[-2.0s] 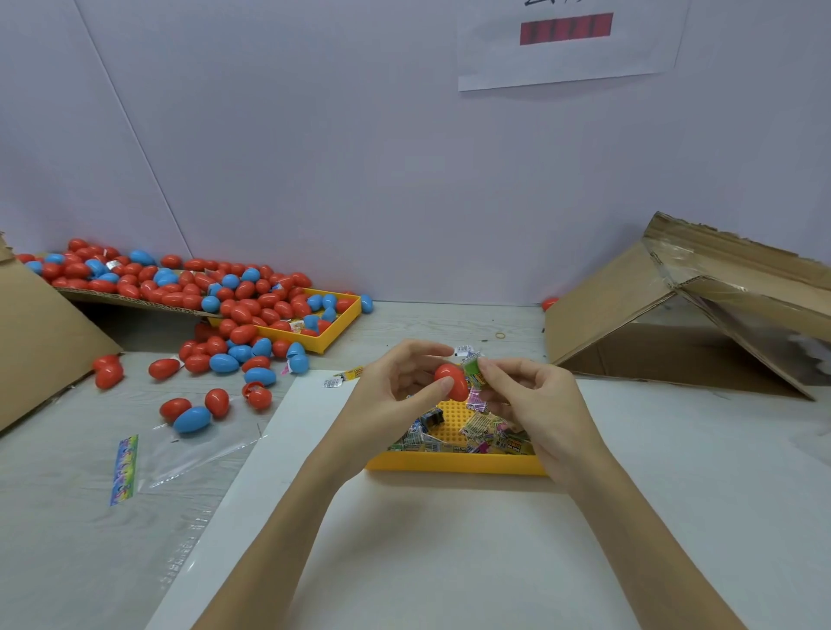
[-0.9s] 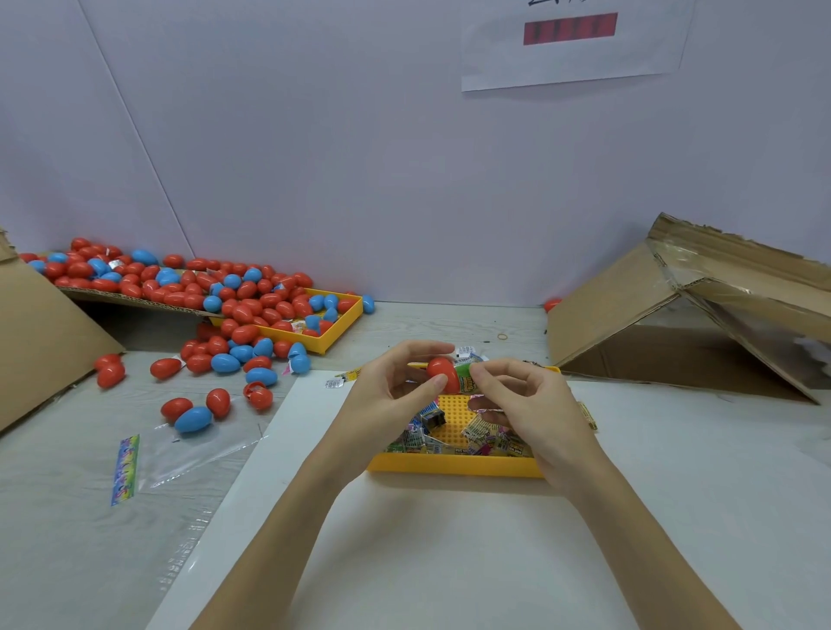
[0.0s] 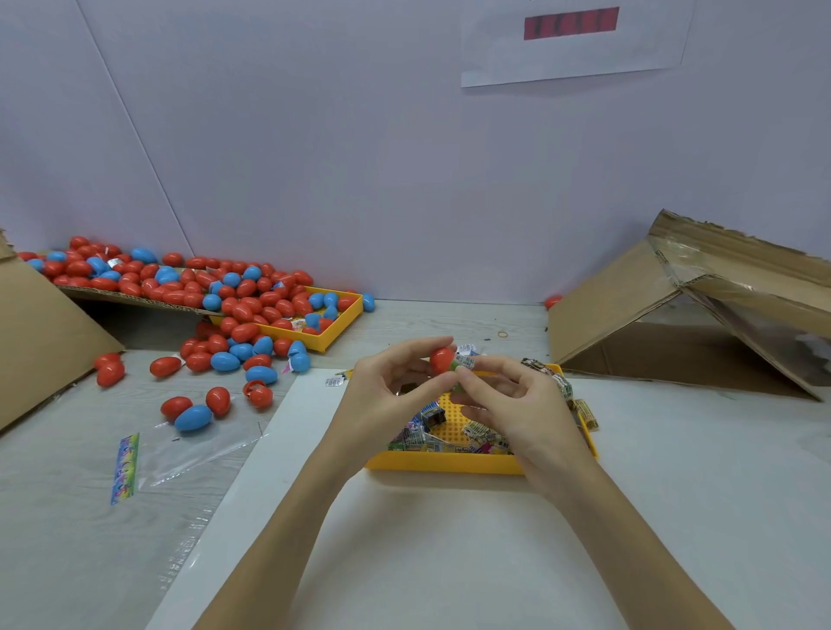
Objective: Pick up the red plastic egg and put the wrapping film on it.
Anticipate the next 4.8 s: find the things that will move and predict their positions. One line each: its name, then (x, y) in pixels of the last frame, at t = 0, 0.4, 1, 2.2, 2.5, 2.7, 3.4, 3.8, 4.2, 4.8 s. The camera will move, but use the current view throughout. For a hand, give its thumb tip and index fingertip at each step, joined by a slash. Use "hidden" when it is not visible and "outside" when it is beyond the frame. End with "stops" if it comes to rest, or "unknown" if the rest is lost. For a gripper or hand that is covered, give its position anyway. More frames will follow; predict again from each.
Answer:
red plastic egg: (443, 361) (444, 368) (449, 368) (456, 370) (456, 368) (554, 278) hidden hidden hidden hidden
green printed wrapping film: (457, 366) (457, 378) (454, 373) (456, 372) (458, 374) (551, 280) hidden hidden hidden hidden
red plastic egg: hidden hidden hidden hidden hidden hidden hidden hidden (302, 274) (427, 368)
left hand: (451, 374)/(451, 335) (447, 370)/(449, 327) (436, 356)/(453, 338) (440, 354)/(457, 343) (429, 346)/(447, 326) (375, 325)/(405, 322) (365, 330)/(360, 321) (311, 301)/(313, 311) (331, 292)/(318, 289) (448, 377)/(437, 350)
right hand: (458, 369)/(461, 360) (460, 369)/(437, 380) (458, 368)/(434, 380) (461, 359)/(439, 377) (465, 364)/(441, 375) (554, 280)/(524, 276) (473, 364)/(453, 380) (466, 371)/(451, 387) (475, 368)/(458, 385) (465, 403)/(470, 397)

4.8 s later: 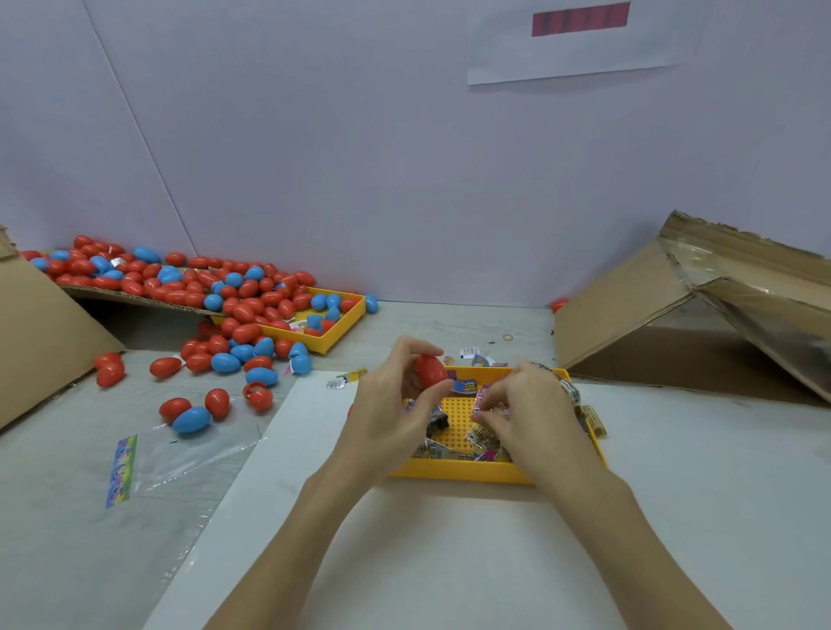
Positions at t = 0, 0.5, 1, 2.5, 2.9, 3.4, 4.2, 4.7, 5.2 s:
red plastic egg: (430, 372) (411, 378) (402, 391) (448, 382) (449, 384) (443, 380) stops
yellow printed wrapping film: hidden (473, 407) (456, 364) (473, 368) (472, 367) (462, 363) (464, 369) stops
left hand: (452, 381)/(440, 353) (425, 377)/(443, 375) (454, 381)/(446, 388) (441, 378)/(460, 356) (442, 378)/(461, 356) (438, 376)/(455, 350) (447, 379)/(450, 339) (443, 379)/(448, 340) (441, 381)/(451, 346)
right hand: (468, 407)/(474, 401) (482, 383)/(471, 396) (486, 334)/(460, 366) (484, 355)/(479, 374) (482, 353)/(472, 366) (469, 365)/(462, 364) (471, 363)/(465, 367) (470, 363)/(470, 363) (469, 363)/(464, 366)

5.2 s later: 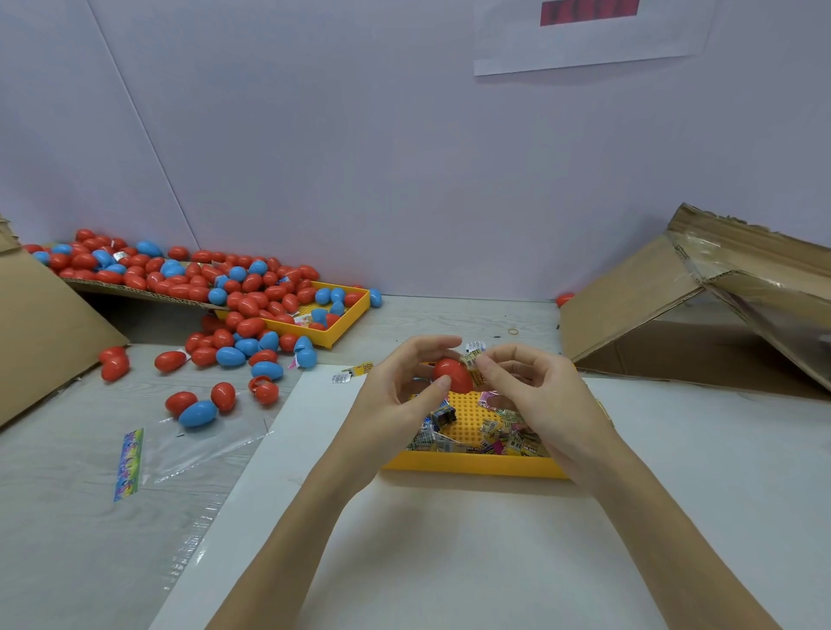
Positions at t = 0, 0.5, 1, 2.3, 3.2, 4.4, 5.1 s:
red plastic egg: (452, 375) (450, 377) (452, 377) (452, 372) (457, 370) (530, 317) hidden
yellow printed wrapping film: (473, 366) (468, 371) (474, 372) (469, 371) (471, 378) (530, 315) hidden
left hand: (450, 376)/(460, 340) (451, 376)/(460, 343) (453, 374)/(466, 352) (455, 378)/(459, 351) (454, 365)/(453, 328) (412, 344)/(435, 328) (349, 331)/(364, 328)
right hand: (479, 357)/(473, 360) (472, 363)/(469, 372) (478, 358)/(467, 366) (469, 368)/(466, 366) (467, 362)/(443, 387) (537, 309)/(495, 315) (496, 349)/(466, 363)

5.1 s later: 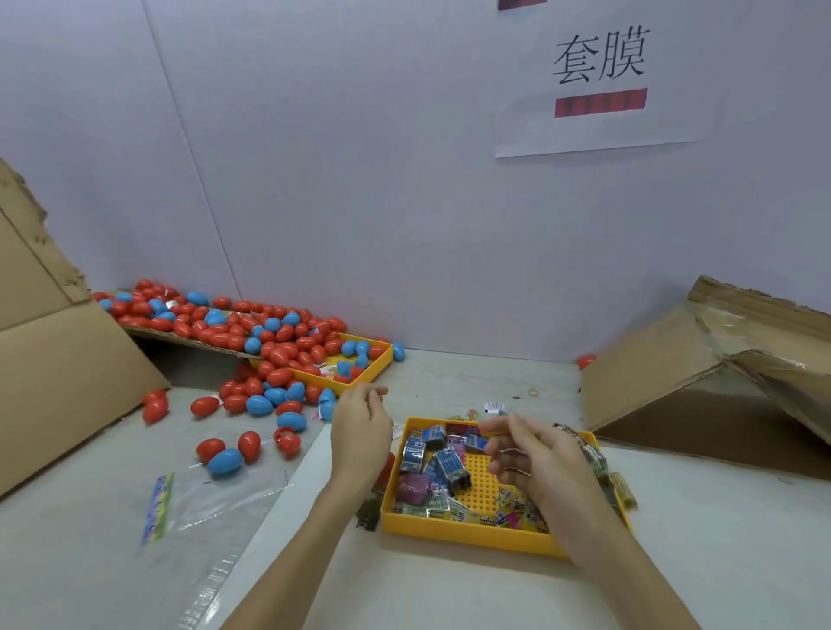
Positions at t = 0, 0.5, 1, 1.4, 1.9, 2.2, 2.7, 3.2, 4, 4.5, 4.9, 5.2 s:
red plastic egg: hidden hidden (350, 321) (443, 419) (426, 420) (428, 423) (427, 428) (430, 431) (430, 438) stops
blue printed wrapping film: hidden hidden hidden hidden hidden hidden hidden (478, 449) (482, 439) (475, 433) (480, 435) (487, 433)
left hand: (370, 389)/(384, 386) (340, 359)/(328, 353) (353, 330)/(354, 322) (467, 417)/(467, 408) (444, 418)/(444, 403) (441, 418)/(450, 409) (443, 422)/(450, 414) (448, 424)/(455, 416) (495, 470)/(482, 444) (465, 427)/(471, 431) (471, 434)/(465, 420) (468, 424)/(463, 411)
right hand: (510, 417)/(480, 429) (497, 422)/(470, 442) (502, 425)/(473, 442) (508, 427)/(495, 396) (477, 449)/(476, 460) (490, 447)/(480, 442) (504, 445)/(489, 441) (488, 450)/(496, 446) (478, 427)/(490, 448) (522, 396)/(498, 439) (484, 440)/(473, 427) (491, 433)/(486, 439)

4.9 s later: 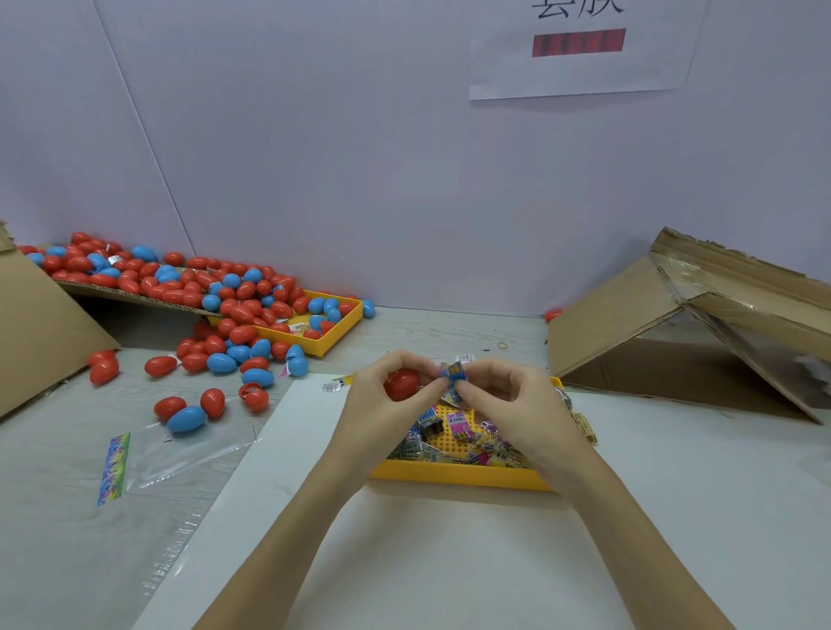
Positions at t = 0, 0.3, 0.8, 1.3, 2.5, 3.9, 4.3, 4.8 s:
red plastic egg: (403, 384) (403, 385) (410, 392) (436, 369) (443, 384) stops
blue printed wrapping film: (454, 379) (461, 378) (462, 375) (501, 363) (474, 379) (465, 374) (468, 381) (463, 385)
left hand: (445, 378)/(440, 364) (443, 367)/(438, 356) (454, 379)/(447, 376) (448, 373)/(448, 349) (445, 379)/(455, 357) (441, 375)/(451, 352) stops
right hand: (458, 384)/(448, 372) (465, 377)/(460, 384) (457, 376)/(459, 375) (496, 364)/(488, 370) (473, 377)/(466, 365) (463, 374)/(462, 372) (475, 366)/(465, 389) (469, 366)/(458, 377)

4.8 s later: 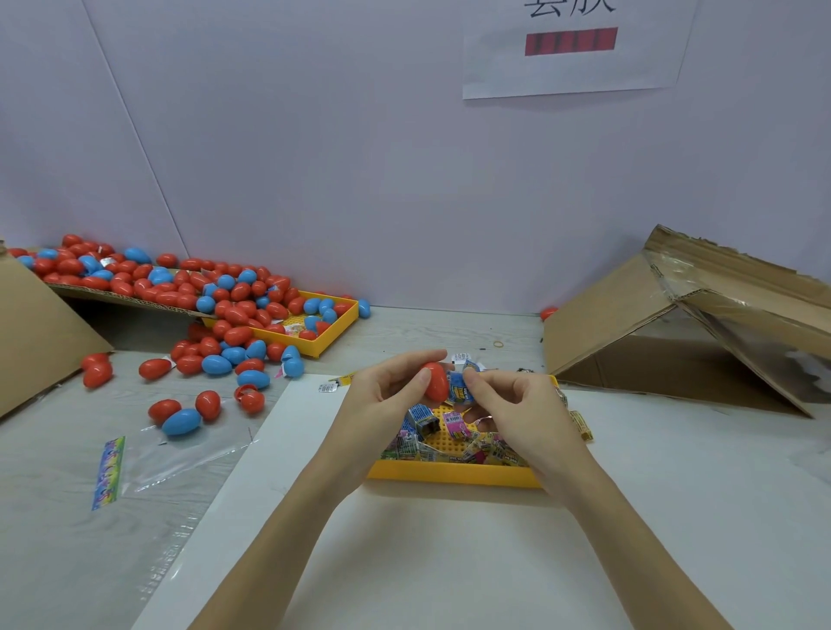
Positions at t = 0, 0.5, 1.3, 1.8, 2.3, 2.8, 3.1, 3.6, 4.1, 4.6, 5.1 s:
red plastic egg: (435, 382) (434, 383) (430, 375) (433, 381) (434, 375) (439, 366) (443, 371) (447, 375) (450, 372) (452, 367) (430, 374)
blue printed wrapping film: (458, 384) (456, 387) (452, 377) (456, 385) (455, 378) (457, 370) (463, 375) (460, 383) (453, 377) (444, 368) (440, 373)
left hand: (429, 369)/(444, 351) (430, 372)/(442, 349) (425, 367)/(437, 342) (425, 371)/(446, 348) (427, 370)/(440, 344) (446, 384)/(443, 336) (453, 390)/(448, 332) (446, 396)/(437, 336) (454, 391)/(448, 340) (452, 387)/(442, 342) (443, 389)/(437, 349)
right hand: (465, 365)/(454, 377) (465, 368)/(451, 374) (460, 375)/(445, 376) (472, 371)/(450, 375) (451, 385)/(444, 384) (452, 377)/(451, 367) (459, 361)/(435, 377) (455, 366)/(435, 384) (459, 359)/(438, 378) (461, 359)/(429, 367) (453, 362)/(437, 369)

